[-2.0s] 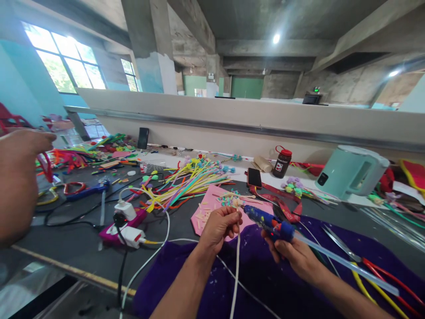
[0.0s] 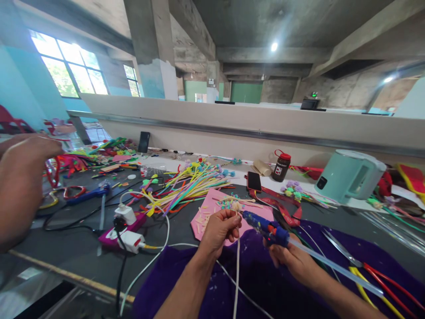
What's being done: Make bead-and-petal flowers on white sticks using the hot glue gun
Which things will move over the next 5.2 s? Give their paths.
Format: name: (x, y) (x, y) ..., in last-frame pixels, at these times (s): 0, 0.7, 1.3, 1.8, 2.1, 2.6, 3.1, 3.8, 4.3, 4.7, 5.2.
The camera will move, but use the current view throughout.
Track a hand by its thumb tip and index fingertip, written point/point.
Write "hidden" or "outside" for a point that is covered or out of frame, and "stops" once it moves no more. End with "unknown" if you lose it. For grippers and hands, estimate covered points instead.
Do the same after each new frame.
blue hot glue gun: (269, 229) (268, 230) (261, 244) (258, 244) stops
white stick with cream bead: (238, 261) (238, 260) (208, 244) (207, 244) (205, 246) (211, 251) (236, 248) (248, 257) (250, 260) (251, 261) (245, 262)
small cream petal piece: hidden hidden hidden hidden hidden (244, 220) (267, 216) (271, 211) (263, 217) (261, 219) (259, 219)
left hand: (242, 215)/(239, 220) (242, 216)/(239, 221) (209, 203)/(208, 206) (210, 204)/(209, 209) (209, 205)/(209, 211) (219, 207)/(218, 212) (248, 208)/(245, 215) (257, 216)/(254, 222) (260, 219)/(257, 224) (260, 220)/(257, 226) (261, 223)/(259, 230)
right hand: (272, 244)/(270, 255) (271, 245)/(270, 258) (273, 261)/(270, 248) (228, 223)/(226, 224) (215, 227)/(216, 225) (245, 222)/(245, 222) (270, 223)/(264, 213) (273, 213)/(271, 213) (266, 218)/(266, 219) (264, 219)/(263, 222) (265, 225)/(263, 228)

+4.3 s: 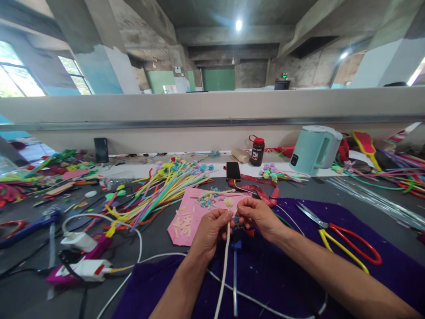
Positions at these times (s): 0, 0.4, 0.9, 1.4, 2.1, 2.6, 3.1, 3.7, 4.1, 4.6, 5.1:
white stick with cream bead: (226, 258) (227, 259) (221, 261) (221, 262) (209, 272) (203, 269) (204, 274) (205, 274) (205, 276) (205, 276) (211, 266)
left hand: (233, 213)/(232, 219) (234, 214)/(232, 220) (234, 217)/(234, 224) (237, 220)/(235, 226) (234, 221)/(231, 229) (236, 223)/(232, 233) (238, 235)/(236, 240) (239, 236)/(237, 241) (241, 236)/(237, 240) (241, 235)/(237, 240) (231, 217)/(232, 222)
right hand: (238, 210)/(240, 211) (237, 212)/(237, 214) (238, 217)/(238, 221) (239, 219)/(238, 222) (241, 223)/(240, 226) (245, 221)/(243, 223) (249, 221)/(245, 225) (248, 226)/(244, 229) (250, 226)/(245, 230) (250, 226)/(246, 231) (246, 220)/(243, 224)

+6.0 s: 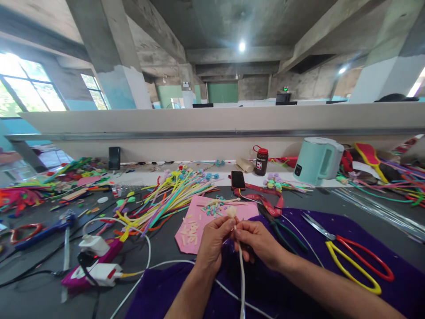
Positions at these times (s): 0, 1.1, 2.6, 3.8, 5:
white stick with cream bead: (241, 261) (244, 259) (249, 257) (240, 262) (227, 265)
left hand: (235, 221)/(239, 220) (236, 221)/(241, 219) (236, 223)/(239, 224) (226, 217)/(231, 216) (232, 229)/(233, 243)
right hand: (235, 231)/(236, 242) (237, 228)/(234, 239) (244, 220)/(244, 223) (228, 234)/(234, 243) (241, 230)/(237, 222)

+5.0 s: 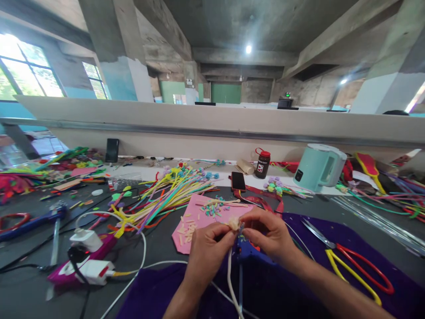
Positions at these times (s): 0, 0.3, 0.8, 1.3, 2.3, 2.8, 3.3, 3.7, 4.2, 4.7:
white stick with cream bead: (229, 269) (227, 271) (226, 272) (228, 271) (249, 267) (247, 266) (231, 259) (221, 255) (215, 256) (225, 255)
left hand: (235, 231)/(235, 245) (237, 233)/(239, 245) (240, 233)/(239, 249) (236, 233)/(237, 245) (230, 222)/(235, 217) (231, 223)/(236, 224) (215, 213)/(218, 213) (206, 210)/(208, 209) (212, 212)/(215, 212) (226, 217)/(228, 218)
right hand: (245, 233)/(241, 224) (245, 233)/(240, 226) (244, 230)/(243, 231) (253, 226)/(247, 216) (236, 237)/(238, 245) (235, 236)/(240, 245) (229, 265)/(232, 278) (235, 300)/(242, 312) (252, 246)/(256, 260) (253, 241)/(252, 239)

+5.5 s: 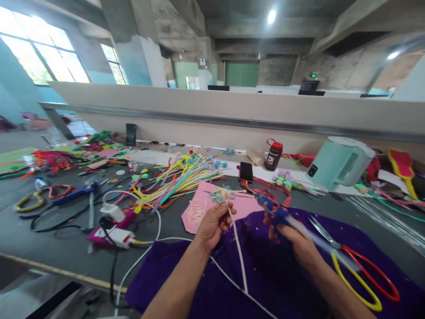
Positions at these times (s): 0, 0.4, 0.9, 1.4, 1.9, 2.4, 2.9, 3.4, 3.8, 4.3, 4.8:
blue hot glue gun: (275, 211) (266, 219) (265, 225) (264, 223) (262, 223) (262, 224) (260, 226) (259, 226) (266, 232) (250, 233) (244, 233)
white stick with cream bead: (238, 241) (245, 248) (250, 254) (249, 253) (247, 251) (245, 251) (244, 250) (242, 250) (237, 252) (173, 237) (162, 230)
left hand: (227, 205)/(231, 206) (231, 209)/(235, 210) (235, 212)/(240, 214) (237, 213)/(241, 214) (237, 212)/(241, 216) (236, 212)/(241, 217) (235, 211)/(239, 217) (235, 212)/(238, 218) (234, 212)/(238, 215) (184, 193)/(189, 192) (172, 195)/(176, 194)
right hand: (275, 225)/(265, 220) (269, 236)/(254, 238) (266, 243)/(259, 258) (266, 241)/(267, 260) (264, 240)/(265, 260) (264, 241)/(265, 259) (263, 241)/(265, 259) (261, 243)/(266, 260) (265, 246)/(262, 249) (258, 246)/(258, 236) (240, 235)/(238, 233)

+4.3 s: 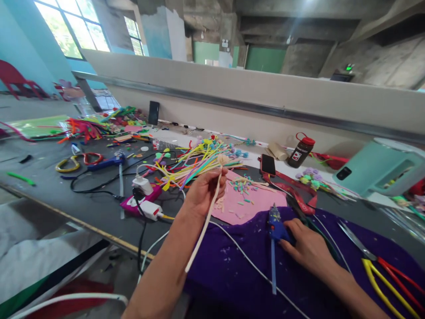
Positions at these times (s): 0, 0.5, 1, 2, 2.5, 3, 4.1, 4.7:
white stick with cream bead: (209, 215) (196, 206) (194, 208) (195, 210) (233, 211) (259, 225) (266, 233) (261, 232)
small cream petal piece: hidden hidden hidden (226, 181) (271, 191) (275, 182) (269, 192) hidden
left hand: (221, 173)/(225, 173) (206, 174)/(209, 174) (201, 173)/(205, 173) (202, 174)/(206, 173) (252, 178)/(254, 179) (265, 191)/(267, 193) (265, 195)/(267, 199) (265, 195)/(267, 199)
right hand: (283, 239)/(283, 229) (271, 226)/(267, 222) (218, 193)/(217, 195) (226, 188)/(228, 193) (271, 199)/(268, 195) (280, 185)/(274, 186) (271, 192)/(271, 195) (274, 196)/(272, 199)

